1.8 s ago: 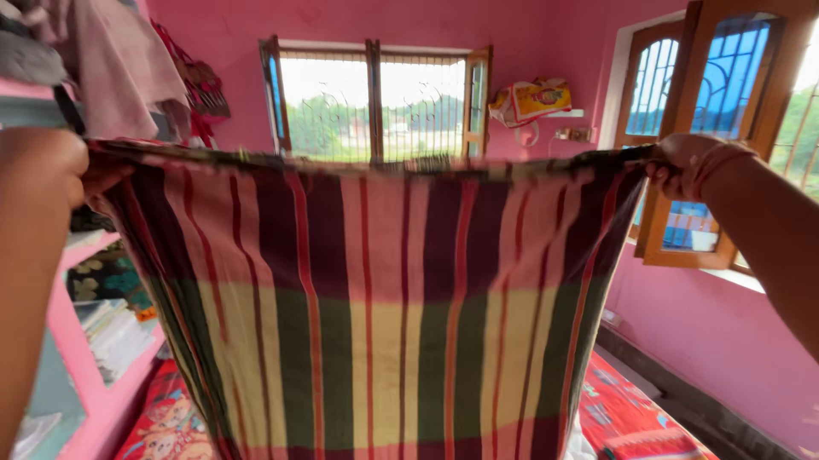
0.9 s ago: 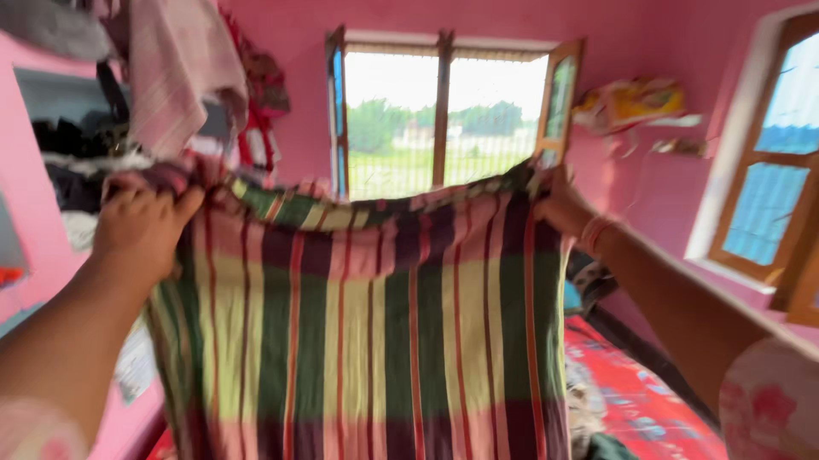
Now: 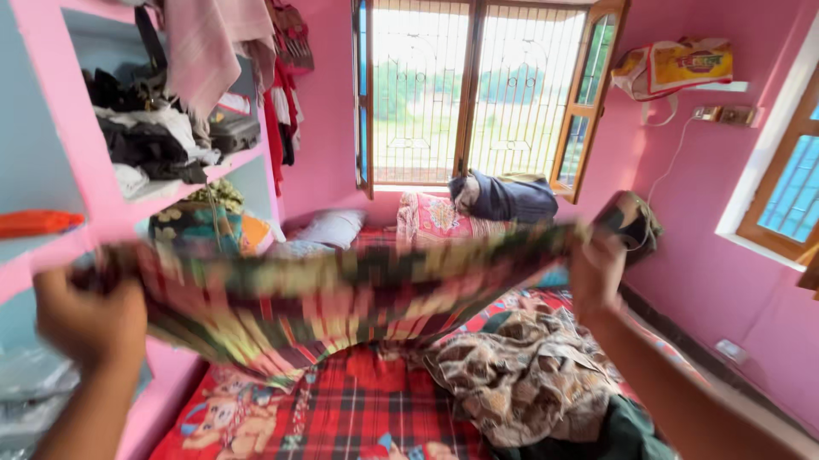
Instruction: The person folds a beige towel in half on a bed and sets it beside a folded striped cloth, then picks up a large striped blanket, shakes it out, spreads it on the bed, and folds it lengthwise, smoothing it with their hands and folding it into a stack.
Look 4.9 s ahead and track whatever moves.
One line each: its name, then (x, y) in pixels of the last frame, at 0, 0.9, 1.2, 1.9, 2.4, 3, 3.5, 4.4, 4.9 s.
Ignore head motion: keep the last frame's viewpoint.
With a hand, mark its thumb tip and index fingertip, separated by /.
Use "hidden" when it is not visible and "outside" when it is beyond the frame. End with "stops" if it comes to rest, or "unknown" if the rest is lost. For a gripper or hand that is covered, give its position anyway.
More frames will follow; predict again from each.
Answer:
green, pink and purple striped blanket: (339, 304) outside outside outside outside outside outside outside outside
left hand: (132, 274)/(94, 282) outside outside outside outside outside outside outside outside
right hand: (573, 232)/(565, 240) outside outside outside outside outside outside outside outside

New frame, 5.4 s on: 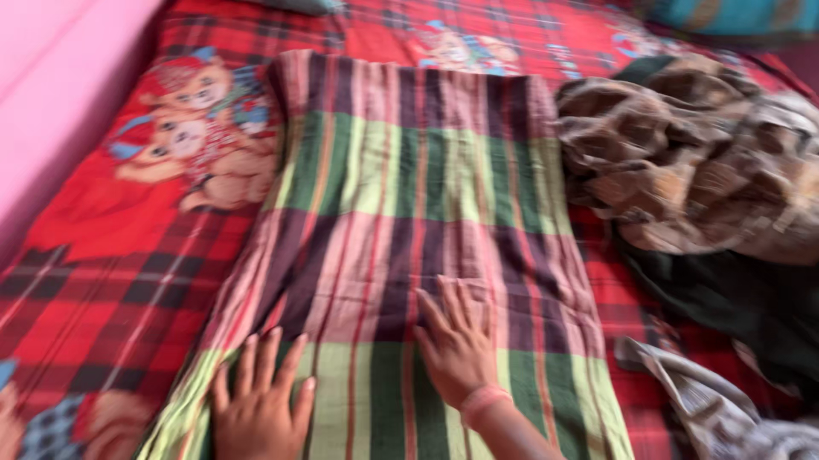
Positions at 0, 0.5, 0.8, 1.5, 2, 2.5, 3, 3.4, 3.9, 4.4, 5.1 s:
green, pink and purple striped blanket: (403, 281) (431, 269) (414, 266) (395, 284) stops
left hand: (310, 381)/(296, 335) (236, 302)/(219, 309) (185, 296)/(147, 301) (124, 361)/(86, 381) (356, 351)/(332, 299) (156, 346)/(126, 322) (294, 249)/(282, 211) (290, 279)/(283, 234) (278, 298)/(273, 267) (503, 226)/(521, 200) (442, 163)/(443, 132)
right hand: (424, 332)/(429, 295) (407, 319)/(410, 279) (410, 319)/(412, 278) (412, 321)/(412, 278) (413, 321)/(413, 278) (412, 321)/(413, 279) (407, 321)/(411, 279) (409, 329)/(402, 290) (542, 277)/(558, 244) (545, 279)/(561, 246) (539, 287)/(557, 259)

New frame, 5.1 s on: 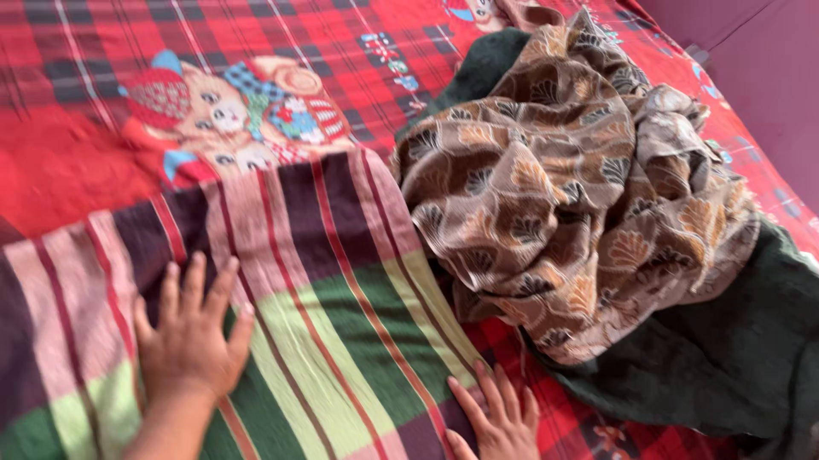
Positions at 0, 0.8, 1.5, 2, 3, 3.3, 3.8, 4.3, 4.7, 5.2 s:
green, pink and purple striped blanket: (237, 345) (237, 345) (237, 345) (237, 345) (278, 310) (297, 284) (236, 304) (204, 312) (156, 333) (156, 333)
left hand: (249, 316)/(230, 265) (249, 316)/(227, 274) (244, 318)/(219, 278) (247, 315)/(225, 262) outside (157, 353)/(110, 312) outside outside (113, 288)/(70, 244) (140, 386)/(114, 345)
right hand: (448, 429)/(458, 380) (387, 213)/(379, 188) (353, 209)/(353, 189) (268, 239)/(275, 191) (243, 276)/(223, 233) (247, 277)/(225, 233) (251, 280)/(226, 235) (242, 275)/(222, 229) (238, 273)/(218, 226) (231, 268)/(212, 222)

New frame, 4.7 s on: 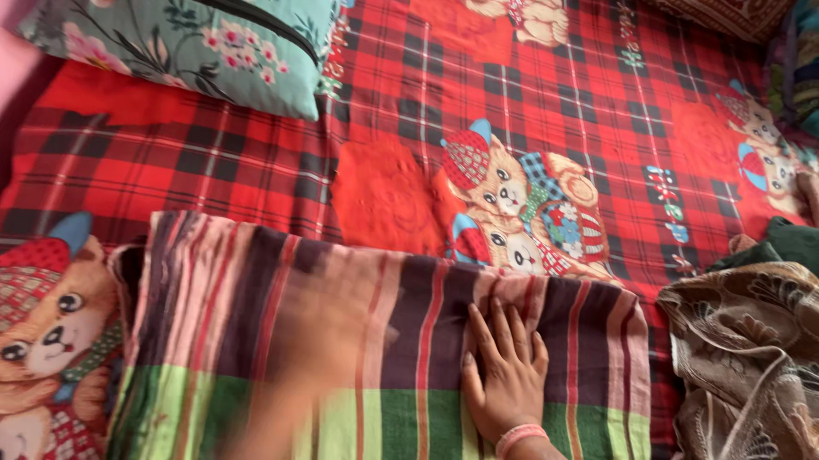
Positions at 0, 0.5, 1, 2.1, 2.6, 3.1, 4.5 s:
green, pink and purple striped blanket: (384, 358) (384, 358) (384, 358) (349, 429) (379, 398) (412, 368) (371, 440)
left hand: (376, 320)/(367, 267) (360, 424)/(356, 371) (208, 398)/(197, 338) (95, 443)/(55, 437) (289, 430)/(267, 379) (209, 300)/(191, 260) (279, 369)/(265, 352)
right hand: (470, 356)/(477, 305) (469, 350)/(474, 300) (474, 352)/(479, 304) (373, 437)/(367, 383) (376, 427)/(373, 375) (383, 420)/(382, 372) (551, 328)/(547, 293)

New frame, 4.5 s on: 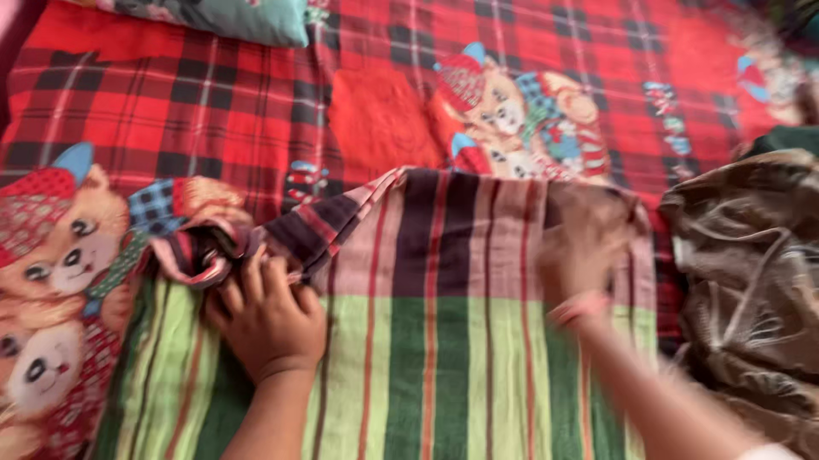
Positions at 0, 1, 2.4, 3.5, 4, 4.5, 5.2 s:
green, pink and purple striped blanket: (390, 339) (392, 347) outside outside outside outside outside
left hand: (298, 280)/(282, 264) (302, 279)/(273, 238) outside outside outside outside outside
right hand: (554, 230)/(550, 195) (579, 406)/(576, 381) (592, 444)/(594, 410) outside outside outside outside

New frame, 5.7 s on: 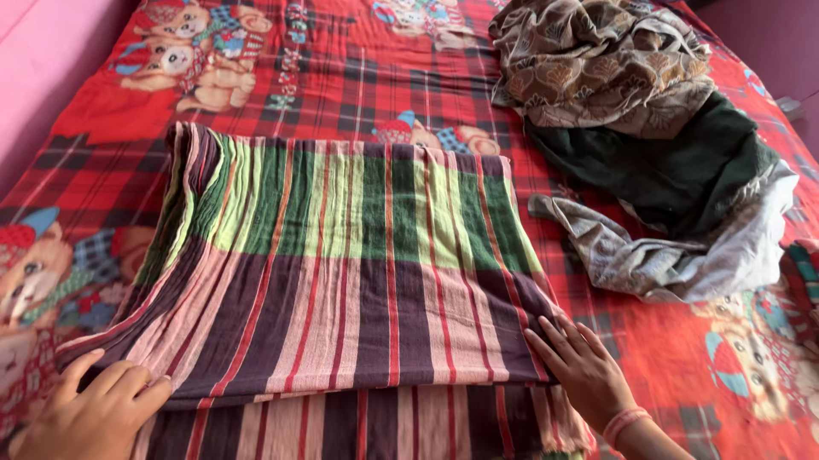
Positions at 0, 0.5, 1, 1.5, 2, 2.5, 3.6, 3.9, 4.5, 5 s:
green, pink and purple striped blanket: (339, 287) (336, 327) (318, 287) (334, 260) (352, 241) (358, 234) (343, 254) (343, 254) (343, 254) (360, 236)
left hand: (148, 414)/(162, 380) outside (331, 358)/(334, 317) (392, 322)/(389, 294) (376, 231)/(370, 196) (374, 248)/(367, 217) (441, 235)/(432, 207) (251, 226)/(238, 197) (241, 238)/(223, 205) (213, 211)/(191, 195)
right hand: (564, 362)/(531, 327) (577, 451)/(541, 415) (517, 395)/(515, 362) (530, 338)/(539, 322) (519, 209)/(520, 209) (519, 189)/(524, 197) (471, 206)/(477, 176) (473, 198)/(479, 168) (477, 200)/(483, 173) (351, 184)/(336, 223)

